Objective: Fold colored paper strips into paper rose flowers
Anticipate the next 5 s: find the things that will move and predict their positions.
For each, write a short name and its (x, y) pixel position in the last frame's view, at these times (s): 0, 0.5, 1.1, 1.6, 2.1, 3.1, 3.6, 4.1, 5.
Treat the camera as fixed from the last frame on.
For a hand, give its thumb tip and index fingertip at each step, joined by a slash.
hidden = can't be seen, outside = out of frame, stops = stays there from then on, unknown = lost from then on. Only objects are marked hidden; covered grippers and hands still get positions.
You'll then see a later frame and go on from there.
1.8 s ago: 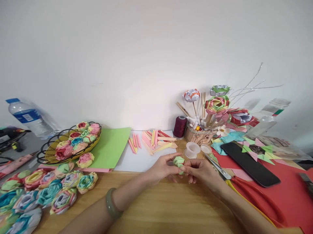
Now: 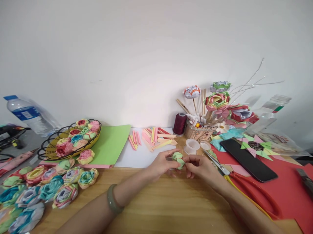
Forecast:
green, pink and red paper rose bud: (178, 159) (177, 159) (178, 158) (178, 160) (179, 160) (175, 155) (176, 155) (175, 153) (174, 151)
left hand: (182, 166)/(180, 150) (182, 165)/(181, 150) (182, 165)/(180, 149) (183, 169)/(182, 150) (184, 169)/(183, 151) (182, 161)/(177, 150) (181, 157)/(176, 150) (181, 157)/(175, 148) (182, 159)/(173, 146)
right hand: (183, 166)/(180, 167) (185, 165)/(182, 166) (181, 164)/(183, 167) (179, 168)/(183, 171) (179, 169)/(185, 171) (182, 160)/(179, 162) (187, 159)/(182, 155) (187, 161)/(181, 153) (186, 160)/(184, 157)

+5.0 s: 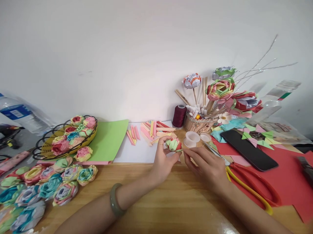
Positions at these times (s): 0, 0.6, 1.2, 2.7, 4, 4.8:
green, pink and red paper rose bud: (174, 145) (179, 148) (173, 144) (181, 147) (179, 149) (181, 151)
left hand: (182, 153)/(172, 140) (185, 153)/(179, 142) (182, 149)/(173, 139) (183, 153)/(180, 137) (184, 153)/(180, 140) (185, 153)/(181, 142)

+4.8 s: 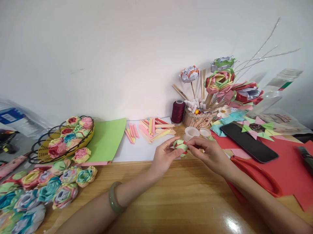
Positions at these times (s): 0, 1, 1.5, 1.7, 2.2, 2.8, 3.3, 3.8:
right hand: (188, 146)/(187, 151) (184, 148)/(184, 152) (190, 140)/(191, 149) (189, 141)/(190, 149) (187, 146)/(187, 151) (186, 146)/(186, 151) (185, 148)/(188, 153) (185, 150)/(187, 153)

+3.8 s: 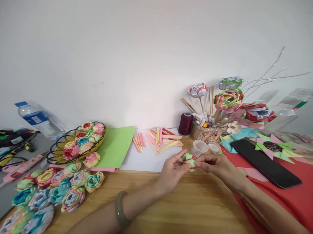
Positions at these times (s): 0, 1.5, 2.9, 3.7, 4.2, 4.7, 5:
green, pink and red paper rose bud: (189, 162) (189, 158) (184, 153) (189, 156) (187, 155) (188, 158) (189, 159)
left hand: (192, 165)/(186, 150) (192, 162)/(188, 152) (184, 155)/(184, 148) (189, 160)/(186, 144) (190, 162)/(185, 144) (191, 166)/(189, 147) (191, 165)/(189, 148)
right hand: (194, 165)/(195, 167) (191, 165)/(195, 164) (193, 169)/(186, 163) (198, 160)/(193, 156) (194, 159)/(193, 161) (192, 162)/(195, 164) (191, 164)/(193, 165)

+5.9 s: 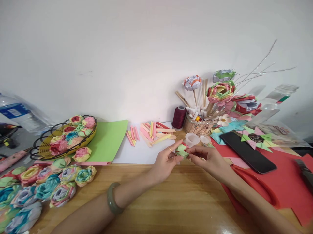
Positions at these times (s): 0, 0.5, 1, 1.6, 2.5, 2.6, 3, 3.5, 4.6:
right hand: (188, 154)/(184, 156) (189, 153)/(184, 154) (187, 151)/(185, 157) (185, 154)/(184, 158) (186, 156)/(186, 159) (186, 157)/(186, 159) (185, 158)/(187, 161) (182, 159)/(188, 161) (185, 157)/(185, 159)

